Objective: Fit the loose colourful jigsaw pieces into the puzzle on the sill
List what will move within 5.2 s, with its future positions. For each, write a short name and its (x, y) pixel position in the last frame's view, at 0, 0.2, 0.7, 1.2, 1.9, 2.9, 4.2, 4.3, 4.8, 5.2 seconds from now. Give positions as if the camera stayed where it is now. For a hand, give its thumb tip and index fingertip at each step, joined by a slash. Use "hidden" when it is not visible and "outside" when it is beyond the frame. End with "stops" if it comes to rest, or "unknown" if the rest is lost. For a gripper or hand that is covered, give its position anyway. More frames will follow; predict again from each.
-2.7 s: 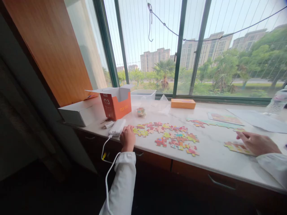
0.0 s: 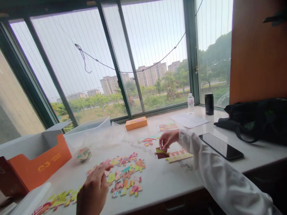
brown and lime-green jigsaw piece: (161, 153) (169, 136) (163, 155) (162, 157) (165, 158) (161, 159) (161, 160) (163, 161) stops
left hand: (103, 173)/(110, 167) (138, 155)/(142, 152) (162, 162)/(159, 153) (160, 161)/(161, 157) (160, 160)/(162, 157) (152, 153)/(154, 161) (154, 155)/(153, 162) (160, 160)/(156, 157) (162, 165)/(159, 156) (162, 165)/(161, 159)
right hand: (165, 150)/(162, 149) (170, 136)/(168, 135) (166, 155)/(165, 154) (163, 157)/(162, 155) (162, 156)/(161, 153) (149, 153)/(152, 152) (155, 154)/(157, 151) (161, 159)/(161, 154) (170, 161)/(165, 154) (171, 161)/(166, 154)

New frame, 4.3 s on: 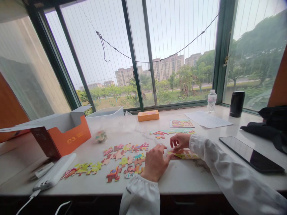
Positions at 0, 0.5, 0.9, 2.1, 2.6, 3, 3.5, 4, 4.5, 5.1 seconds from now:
pink and red jigsaw piece: hidden hidden hidden hidden hidden (118, 150) (118, 150) (118, 150) (118, 150) (102, 156)
left hand: (172, 154)/(167, 151) (173, 159)/(170, 149) (173, 159)/(172, 153) (164, 153)/(169, 151) (165, 154)/(169, 154) (161, 150)/(167, 147) (165, 172)/(172, 168) (116, 166)/(119, 162) (97, 153)/(103, 148) (105, 156)/(104, 151)
right hand: (172, 154)/(172, 148) (182, 157)/(176, 150) (183, 157)/(177, 149) (175, 154)/(174, 148) (175, 154)/(173, 148) (175, 152)/(173, 148) (171, 149)/(172, 148) (167, 149)/(169, 148) (163, 150)/(165, 150) (162, 146)/(165, 148)

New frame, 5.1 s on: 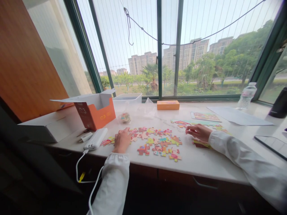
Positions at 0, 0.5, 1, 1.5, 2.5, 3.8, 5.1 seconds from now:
pink and red jigsaw piece: (132, 131) (133, 127) (187, 137) (190, 140) (192, 143) stops
left hand: (132, 133)/(130, 129) (130, 129)/(127, 123) (182, 138)/(188, 134) (187, 142)/(193, 142) (175, 143)/(178, 141) (138, 131)/(141, 128) (156, 144)/(156, 145)
right hand: (186, 132)/(187, 135) (186, 129)/(187, 133) (195, 132)/(197, 134) (192, 139)/(193, 137) (196, 149)/(190, 141) (185, 133)/(188, 135) (188, 134)/(190, 135)

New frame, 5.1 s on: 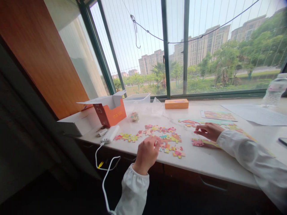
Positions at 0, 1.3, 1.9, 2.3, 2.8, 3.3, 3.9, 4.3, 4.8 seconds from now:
yellow-green jigsaw piece: (155, 128) (155, 128) (155, 128) (155, 128) (155, 126) (162, 123) (190, 129) (188, 135) (187, 135)
left hand: (159, 140)/(160, 142) (148, 157)/(149, 150) (151, 143)/(151, 139) (150, 127)/(155, 125) (152, 128)/(155, 122) (159, 125)/(162, 118) (187, 130)/(187, 123) (185, 139)/(186, 134) (185, 141)/(186, 132)
right hand: (194, 132)/(197, 134) (194, 133)/(196, 135) (190, 135)/(192, 136) (189, 134)/(192, 135) (160, 129)/(162, 125) (165, 128)/(165, 122) (193, 134)/(193, 128) (192, 139)/(191, 133) (192, 141)/(189, 134)

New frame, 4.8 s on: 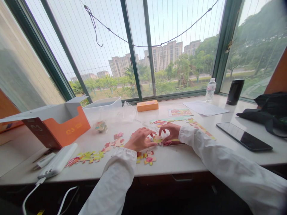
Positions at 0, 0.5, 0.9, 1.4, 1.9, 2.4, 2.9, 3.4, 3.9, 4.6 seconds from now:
yellow-green jigsaw piece: (157, 140) (157, 140) (162, 136) (164, 135) (164, 135) (164, 136) (162, 135) (163, 135) (163, 134) (163, 130)
left hand: (156, 145)/(157, 135) (153, 146)/(152, 135) (153, 139)/(153, 133) (159, 139)/(165, 138) (159, 139)/(166, 139) (158, 140)/(167, 138) (157, 139)/(166, 139) (155, 139)/(166, 137) (158, 141)/(165, 143) (156, 130)/(156, 126)
right hand: (162, 144)/(160, 136) (163, 143)/(159, 136) (166, 139)/(164, 132) (168, 139)/(165, 135) (168, 138)/(165, 135) (165, 139)/(165, 135) (165, 139)/(164, 136) (165, 139)/(164, 136) (167, 139)/(163, 131) (161, 131)/(160, 129)

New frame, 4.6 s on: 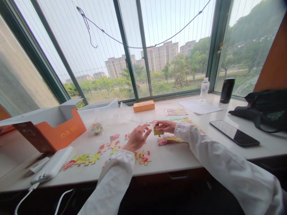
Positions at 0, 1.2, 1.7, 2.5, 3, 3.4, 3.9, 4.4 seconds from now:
yellow-green jigsaw piece: (158, 130) (154, 144) stops
left hand: (151, 130)/(151, 126) (152, 140)/(146, 143) (155, 142)/(146, 143) (154, 149)/(151, 142) (153, 148)/(151, 141) stops
right hand: (157, 131)/(156, 129) (157, 141)/(156, 138) (157, 142)/(156, 139) (161, 143)/(157, 138) stops

